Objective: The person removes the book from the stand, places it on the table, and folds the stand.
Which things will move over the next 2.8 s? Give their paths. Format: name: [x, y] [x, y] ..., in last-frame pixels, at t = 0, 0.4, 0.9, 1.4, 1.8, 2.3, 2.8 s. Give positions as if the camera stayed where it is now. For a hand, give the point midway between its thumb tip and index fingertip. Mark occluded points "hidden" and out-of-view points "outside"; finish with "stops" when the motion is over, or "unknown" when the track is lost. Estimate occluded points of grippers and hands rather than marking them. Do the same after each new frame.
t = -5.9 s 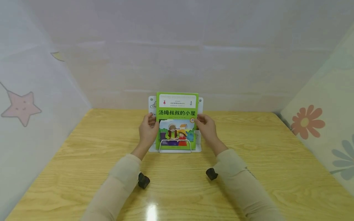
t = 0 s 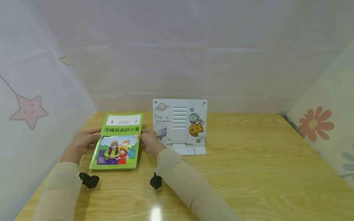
left hand: [103, 132] [105, 134] [105, 137] [105, 139] [103, 139] [105, 131] [123, 119]
right hand: [142, 134] [143, 138] [141, 141] [141, 141] [141, 141] [142, 139] [149, 131]

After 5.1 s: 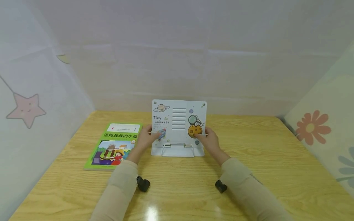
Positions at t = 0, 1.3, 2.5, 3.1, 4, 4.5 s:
white space-themed folding book stand: [179, 128] [179, 129] [185, 133] [184, 133] stops
left hand: [163, 131] [162, 134] [170, 146] [169, 148] [173, 153] [178, 156]
right hand: [202, 132] [204, 132] [210, 129] [208, 125] [203, 122] [200, 120]

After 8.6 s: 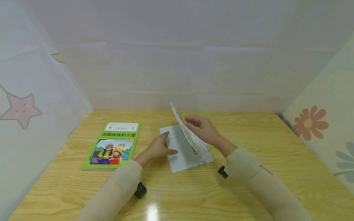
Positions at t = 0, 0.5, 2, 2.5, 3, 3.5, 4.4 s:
right hand: [189, 122] [191, 133] [212, 132] [219, 131] [219, 131] [210, 134] [184, 145]

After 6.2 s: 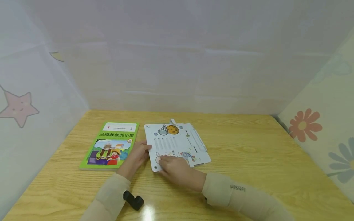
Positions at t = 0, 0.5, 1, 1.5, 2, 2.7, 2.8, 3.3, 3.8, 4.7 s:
right hand: [162, 168] [162, 171] [165, 170] [201, 147] [208, 154] [205, 155] [205, 156] [204, 156] [203, 159] [202, 161]

